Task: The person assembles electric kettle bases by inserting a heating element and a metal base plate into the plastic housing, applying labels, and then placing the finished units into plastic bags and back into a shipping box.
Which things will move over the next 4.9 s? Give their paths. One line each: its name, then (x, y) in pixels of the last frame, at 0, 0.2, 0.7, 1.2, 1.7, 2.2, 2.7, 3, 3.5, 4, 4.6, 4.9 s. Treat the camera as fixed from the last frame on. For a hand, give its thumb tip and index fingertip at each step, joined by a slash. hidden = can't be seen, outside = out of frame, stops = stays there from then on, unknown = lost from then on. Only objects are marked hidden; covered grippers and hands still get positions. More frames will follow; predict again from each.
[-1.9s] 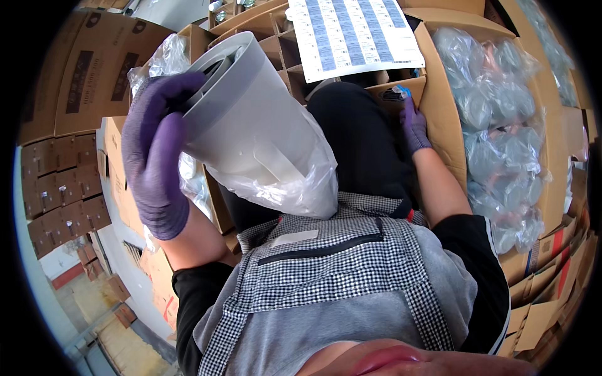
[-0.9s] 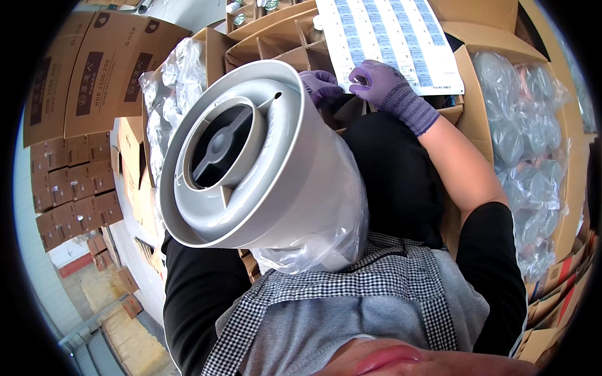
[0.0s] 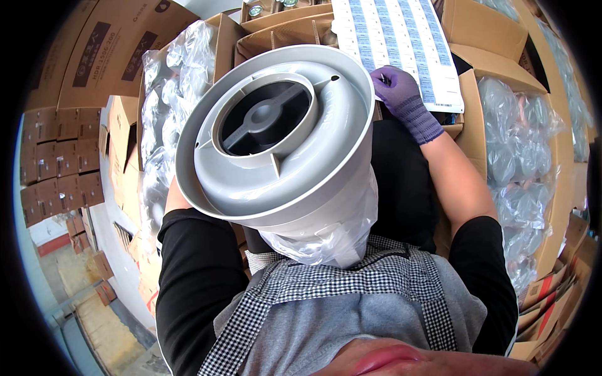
grey thermos jug in clear plastic bag: (287, 160) (287, 160) (287, 160) (287, 160) (302, 229) (296, 206) (310, 192) (318, 216) (297, 229) (309, 221) (306, 193) (310, 188)
barcode sticker label: hidden hidden hidden (466, 109) (303, 308) (287, 215) (328, 283) (315, 239) (283, 290) (311, 211) (304, 210) (311, 206)
small metal blade tool: hidden hidden hidden (520, 156) (477, 184) (380, 156) (429, 204) (424, 150) (427, 134) (430, 120) (394, 162) (401, 160)
left hand: (355, 91)/(352, 90) (352, 89)/(350, 87) (343, 88)/(342, 83) (188, 55)/(199, 37) (269, 335)/(248, 291) (259, 230)/(244, 217) (289, 298)/(274, 280) (282, 265)/(260, 248) (235, 303)/(237, 268) (280, 278)/(261, 256) (278, 243)/(261, 244) (286, 236)/(268, 236)
right hand: (368, 82)/(370, 81) (361, 89)/(366, 81) (390, 75)/(390, 76) (504, 166)/(492, 140) (387, 268)/(441, 154) (318, 185)/(300, 115) (358, 254)/(366, 160) (352, 205)/(388, 106) (333, 294)/(332, 283) (355, 180)/(352, 142) (329, 193)/(339, 186) (333, 193)/(344, 185)

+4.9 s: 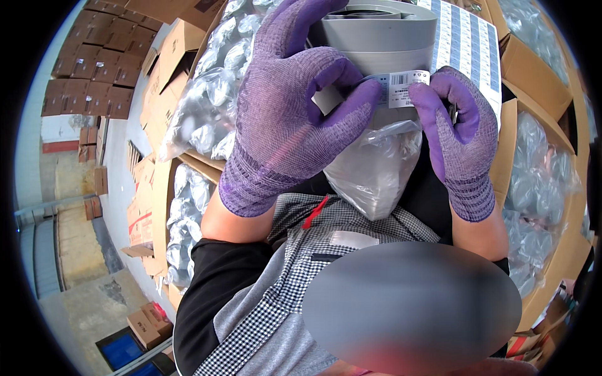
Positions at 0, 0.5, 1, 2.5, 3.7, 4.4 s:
grey thermos jug in clear plastic bag: (374, 111) (365, 107) (372, 107) (424, 143) (516, 169) (538, 153)
barcode sticker label: (396, 89) (383, 79) (390, 80) hidden hidden hidden
small metal blade tool: (453, 113) (445, 98) hidden hidden (461, 46) (461, 46)
left hand: (372, 98)/(362, 88) (352, 86)/(338, 60) (352, 68)/(342, 2) (281, 103)/(303, 110) (523, 168)/(524, 157) (523, 178)/(517, 172)
right hand: (409, 96)/(417, 94) (414, 79)/(431, 77) (399, 62)/(423, 59) (484, 176)/(488, 142) (558, 145)/(559, 147) (544, 155)/(557, 137)

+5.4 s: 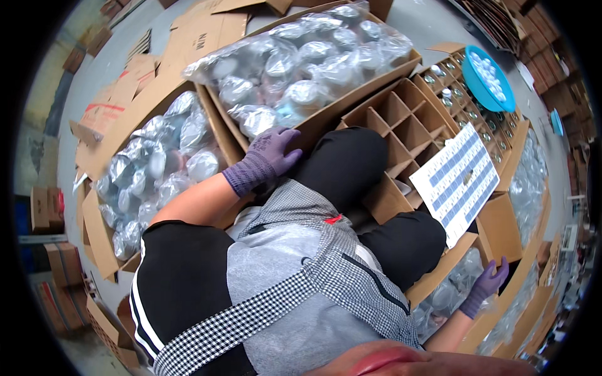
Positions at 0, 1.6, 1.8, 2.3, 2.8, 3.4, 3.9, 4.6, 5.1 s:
beige thermos housing in clear plastic bag: (315, 55) (315, 55) (315, 55) (315, 55) (314, 57) (310, 60) (316, 26) (458, 91) (432, 227)
left hand: (303, 155)/(302, 134) (356, 75)/(352, 49) (352, 99)/(352, 78) (341, 80)/(344, 69) (331, 75)/(333, 73) (339, 76)/(340, 73) (337, 54)/(341, 54) outside/(396, 1) (446, 116)/(467, 103)
right hand: (491, 261)/(502, 257) (422, 208)/(430, 200) (423, 210)/(430, 203) (422, 212)/(429, 204) (421, 210)/(429, 201) (423, 209)/(431, 200) (420, 204)/(430, 196) (512, 204)/(541, 186) (468, 217)/(498, 187)

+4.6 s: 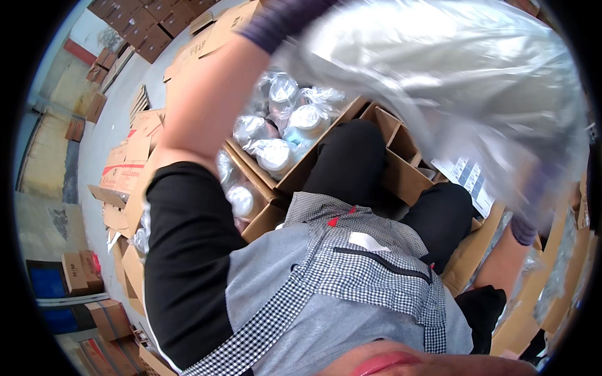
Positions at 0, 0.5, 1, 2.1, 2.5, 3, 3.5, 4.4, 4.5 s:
beige thermos housing in clear plastic bag: (442, 70) (454, 200) (423, 193) (476, 174) (470, 224) (435, 177) (439, 172) (441, 190) (433, 192)
grey threaded base cap with black center: hidden (487, 163) (464, 145) (498, 163) (493, 189) (459, 138) (471, 146) (493, 163) (485, 156)
left hand: outside/(361, 5) (439, 98)/(454, 78) (464, 110)/(485, 101) (416, 144)/(460, 176) (443, 217)/(488, 168) (444, 148)/(451, 124) (509, 150)/(508, 142) (520, 161)/(503, 153) (505, 130)/(508, 129)
right hand: (523, 155)/(543, 129) (484, 182)/(503, 145) (436, 214)/(441, 195) (504, 170)/(507, 138) (518, 214)/(509, 169) (475, 140)/(466, 133) (472, 117)/(458, 116) (510, 125)/(486, 101) (526, 147)/(503, 111)

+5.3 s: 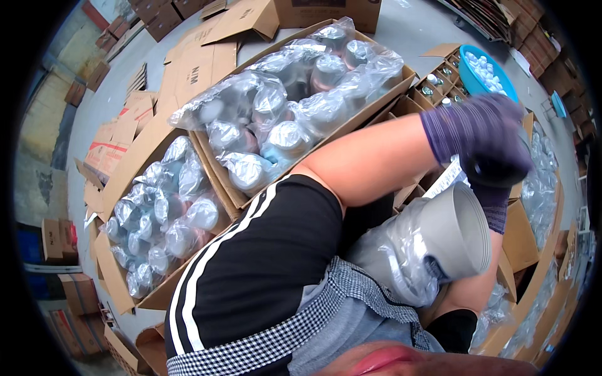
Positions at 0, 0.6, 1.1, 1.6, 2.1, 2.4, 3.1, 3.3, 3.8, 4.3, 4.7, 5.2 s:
beige thermos housing in clear plastic bag: (428, 246) (428, 246) (428, 246) (428, 246) (428, 246) (428, 246) (428, 246) (428, 246) (428, 246) (428, 246) (428, 246) (409, 254)
grey threaded base cap with black center: (499, 160) (472, 145) (477, 152) (478, 158) (484, 197) (455, 233) (454, 229) (452, 229) (469, 234) (506, 246) (506, 246) (478, 241)
silver glass vacuum liner: hidden hidden hidden hidden hidden hidden hidden hidden (527, 130) (528, 191) (478, 198) (460, 213)
left hand: (517, 178)/(505, 140) (467, 123)/(478, 142) (474, 158)/(479, 149) (473, 149)/(478, 154) (448, 146)/(466, 133) (439, 153)/(441, 145) (443, 154)/(446, 147) (442, 155)/(446, 143) (535, 61)/(530, 50) (489, 243)/(516, 112) (481, 233)/(494, 141) (445, 245)/(469, 179)
right hand: (510, 149)/(500, 133) (463, 165)/(481, 138) (467, 165)/(484, 149) (466, 162)/(500, 152) (486, 189)/(486, 184) (448, 227)/(463, 222) (445, 226)/(461, 219) (445, 226)/(462, 219) (492, 199)/(482, 183) (551, 213)/(547, 179) (470, 235)/(493, 202) (466, 248)/(481, 214)

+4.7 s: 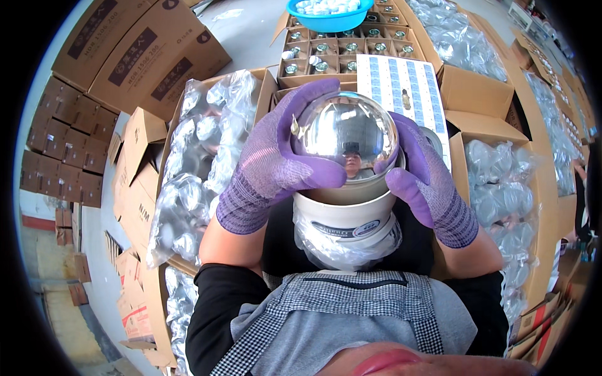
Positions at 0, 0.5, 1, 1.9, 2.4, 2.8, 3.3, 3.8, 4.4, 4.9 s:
beige thermos housing in clear plastic bag: (346, 224) (341, 237) (348, 222) (348, 222) (352, 238) (358, 242) (348, 224) (343, 208) (349, 210) (348, 221)
grey threaded base cap with black center: (431, 143) (427, 146) (426, 148) (351, 66) (376, 179) (386, 185) (362, 162) (355, 144) (350, 124) (356, 157)
silver glass vacuum liner: (345, 139) (337, 172) (354, 175) (352, 169) (352, 169) (352, 169) (352, 169) (352, 169) (352, 169) hidden
left hand: (350, 183)/(320, 72) (342, 215)/(326, 130) (346, 207)/(342, 145) (300, 69)/(303, 56) (305, 232)/(356, 155) (319, 246)/(343, 153) (356, 179)/(345, 139) (337, 127)/(336, 125) (249, 76)/(307, 82) (306, 156)/(326, 141)
right hand: (376, 174)/(384, 115) (383, 189)/(379, 140) (422, 142)/(425, 121) (399, 44)/(355, 45) (424, 103)/(364, 101) (395, 145)/(359, 115) (369, 105)/(338, 111) (360, 113)/(341, 117) (404, 69)/(372, 90) (394, 123)/(366, 128)

